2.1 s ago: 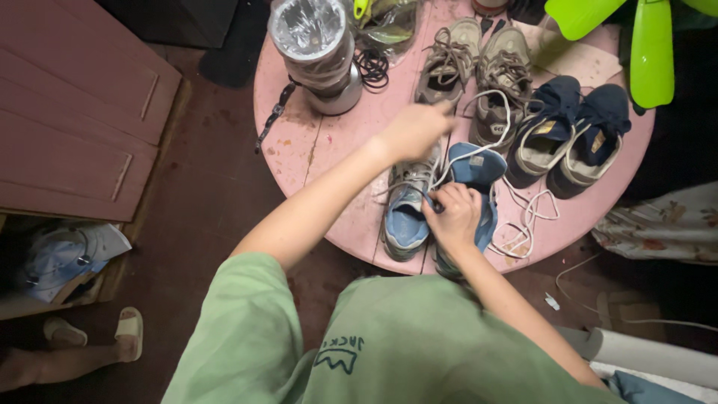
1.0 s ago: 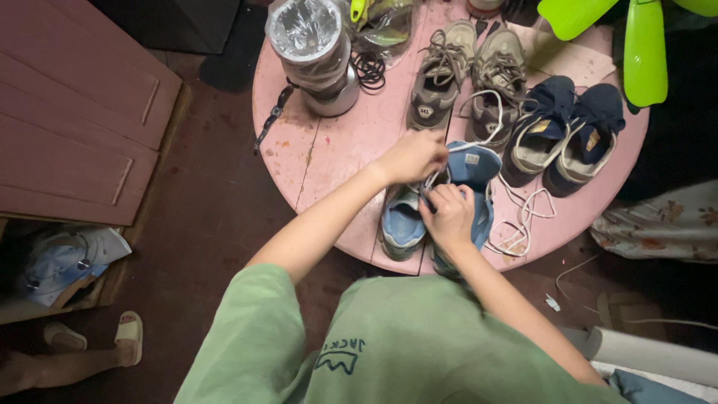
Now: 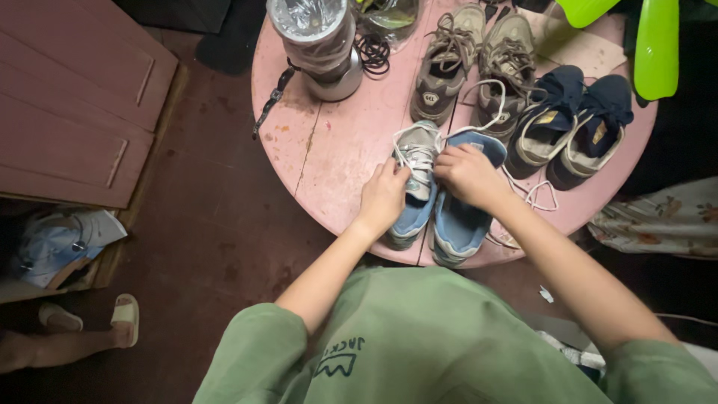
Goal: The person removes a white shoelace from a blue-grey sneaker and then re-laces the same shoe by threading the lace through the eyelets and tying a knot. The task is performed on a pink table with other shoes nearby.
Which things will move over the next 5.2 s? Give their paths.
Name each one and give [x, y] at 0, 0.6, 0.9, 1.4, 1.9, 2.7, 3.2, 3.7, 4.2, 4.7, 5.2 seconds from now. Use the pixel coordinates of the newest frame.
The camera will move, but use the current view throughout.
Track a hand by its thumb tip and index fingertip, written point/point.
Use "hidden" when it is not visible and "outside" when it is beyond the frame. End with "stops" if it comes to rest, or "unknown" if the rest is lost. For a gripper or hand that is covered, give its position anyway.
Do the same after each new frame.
white shoelace: [429, 151] [455, 142] [495, 132] [431, 146] [417, 148] [409, 168] [417, 148] [410, 164] [419, 134] [415, 154] [418, 143]
left hand: [401, 187]/[407, 176] [400, 187]/[406, 179] [399, 190]/[403, 180] [393, 188]/[389, 178] [392, 190]/[389, 181] [393, 194]/[392, 185] stops
right hand: [444, 183]/[441, 178] [506, 128]/[504, 127] [596, 78]/[620, 41] [416, 160]/[408, 155] [425, 140]/[428, 131] [408, 160]/[405, 156] [429, 127]/[414, 106] [410, 166]/[405, 160] [436, 98]/[435, 94] [407, 166]/[398, 162] [432, 98]/[432, 95]

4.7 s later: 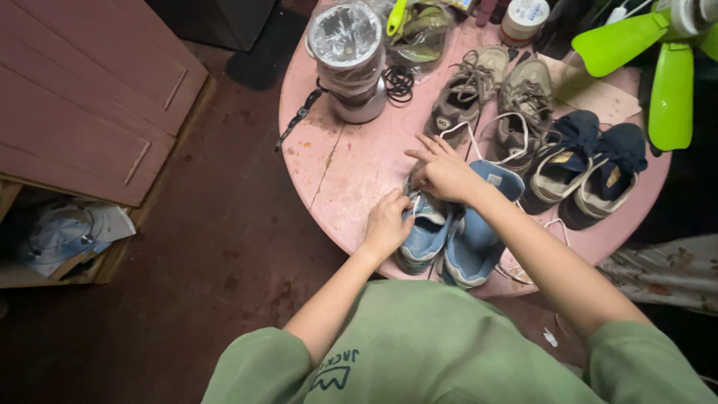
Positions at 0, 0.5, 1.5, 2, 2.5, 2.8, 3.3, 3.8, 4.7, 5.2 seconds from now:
white shoelace: [432, 180] [436, 169] [458, 181] [444, 185] [453, 196] [452, 193] [453, 187] [442, 181] [462, 188] [447, 182]
left hand: [411, 218]/[409, 208] [409, 217]/[408, 208] [447, 194]/[451, 192] [414, 169]/[415, 166] [433, 199]/[443, 195] [435, 204]/[441, 189] [442, 200]/[448, 196] [426, 162]/[431, 159] [447, 203]/[451, 201] [433, 175]/[438, 169]
right hand: [423, 190]/[415, 185] [453, 128]/[453, 125] [446, 212]/[455, 212] [446, 214]/[456, 217] [439, 226]/[452, 221] [430, 207]/[439, 185] [440, 232]/[448, 214] [443, 228]/[448, 220] stops

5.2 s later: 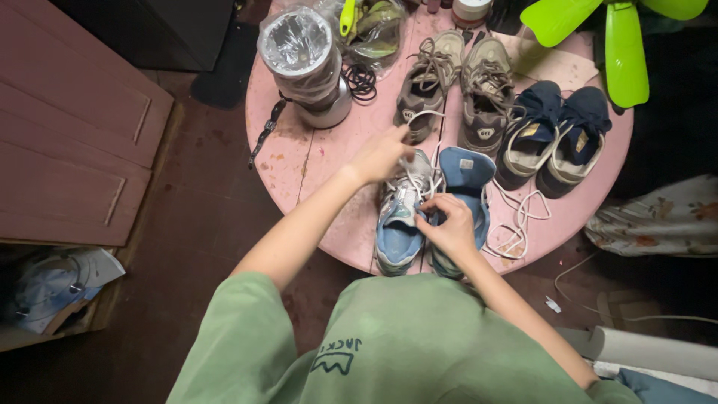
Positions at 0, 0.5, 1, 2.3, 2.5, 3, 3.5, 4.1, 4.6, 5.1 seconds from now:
white shoelace: [415, 174] [427, 176] [409, 176] [414, 177] [411, 174] [410, 158] [397, 175] [393, 181] [387, 183] [385, 179]
left hand: [400, 169]/[404, 163] [415, 185]/[413, 182] [395, 155]/[396, 153] [403, 163]/[405, 162] [400, 154]/[402, 151] [384, 111]/[384, 111] [387, 179]/[374, 167] [382, 210]/[379, 201] [382, 211]/[379, 204] [379, 212]/[376, 206]
right hand: [418, 218]/[425, 211] [418, 217]/[424, 210] [417, 218]/[423, 210] [418, 219]/[424, 211] [419, 219]/[424, 211] [417, 218]/[423, 212] [401, 193]/[399, 186] [400, 183]/[402, 178] [396, 187]/[391, 181] [398, 179]/[388, 175]

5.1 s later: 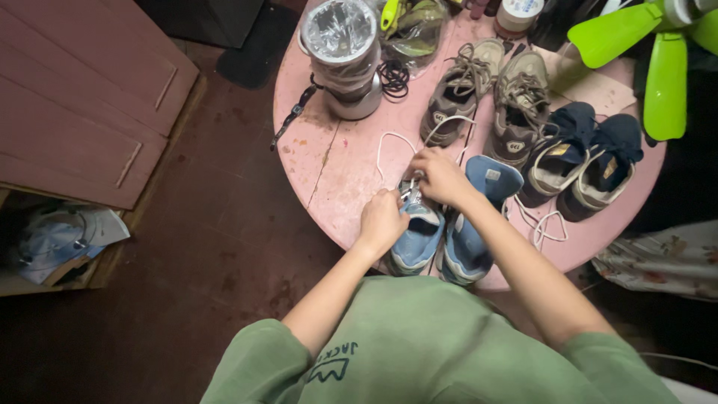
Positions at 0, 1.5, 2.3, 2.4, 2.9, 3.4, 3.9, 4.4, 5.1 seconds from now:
white shoelace: [411, 180] [429, 162] [418, 180] [422, 177] [422, 175] [420, 183] [426, 169] [437, 172] [442, 171]
left hand: [401, 212]/[399, 205] [403, 213]/[400, 207] [406, 218]/[401, 209] [407, 218]/[403, 209] [408, 218]/[404, 210] [407, 220]/[404, 212] [411, 218]/[404, 211] [422, 185]/[427, 180] [427, 178]/[425, 174]
right hand: [424, 181]/[414, 176] [457, 128]/[458, 120] [426, 182]/[423, 177] [437, 166]/[433, 162] [438, 169]/[424, 153] [420, 190]/[417, 185] [446, 150]/[453, 123] [423, 214]/[449, 189] [441, 218]/[449, 214]

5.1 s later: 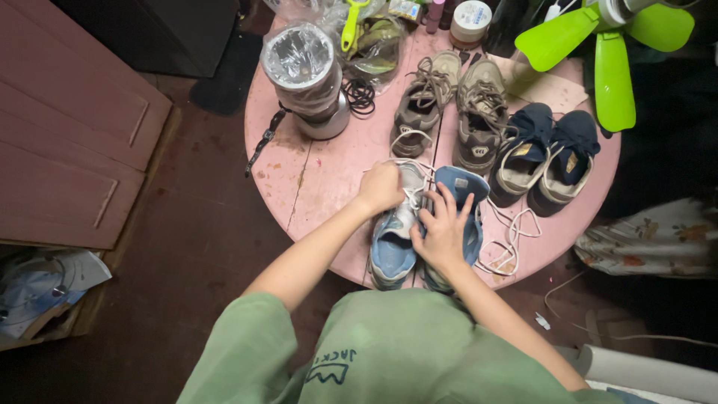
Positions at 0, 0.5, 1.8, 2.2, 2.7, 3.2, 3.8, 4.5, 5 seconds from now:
white shoelace: [413, 180] [419, 177] [416, 183] [395, 181] [415, 184] [399, 187] [415, 187] stops
left hand: [399, 188]/[397, 184] [415, 193]/[415, 192] [409, 193]/[410, 188] [374, 156]/[379, 145] [409, 195]/[413, 195] [384, 170]/[390, 165] [407, 195]/[412, 196] [406, 187]/[423, 182] [403, 181]/[408, 177]

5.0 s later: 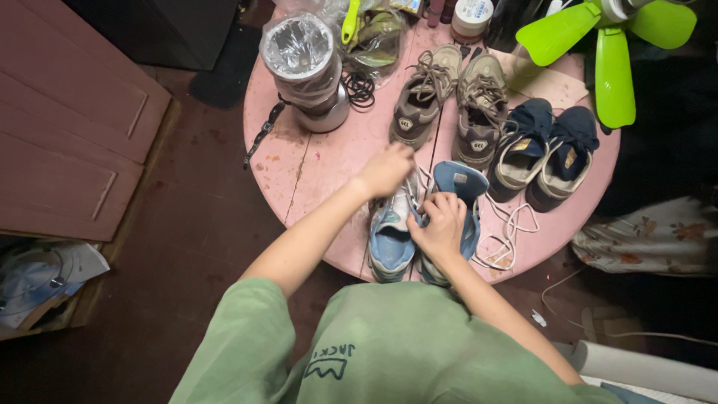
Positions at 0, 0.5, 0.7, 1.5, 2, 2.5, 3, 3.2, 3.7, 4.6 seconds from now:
white shoelace: [412, 183] [415, 178] [413, 177] [390, 178] [376, 175] stops
left hand: [402, 175]/[407, 171] [402, 185]/[416, 182] [411, 193]/[417, 192] [374, 147]/[378, 129] [392, 218]/[381, 194] [376, 209]/[374, 194] [375, 217]/[376, 199] [381, 220]/[385, 196] [377, 221]/[386, 206] [369, 217]/[376, 205]
right hand: [411, 215]/[422, 213] [410, 215]/[423, 212] [411, 215]/[423, 212] [408, 212]/[418, 207] [399, 203]/[402, 197] [392, 240]/[390, 214] [402, 223]/[407, 214] [402, 220]/[408, 218] [404, 207]/[405, 201] [402, 205]/[409, 202]

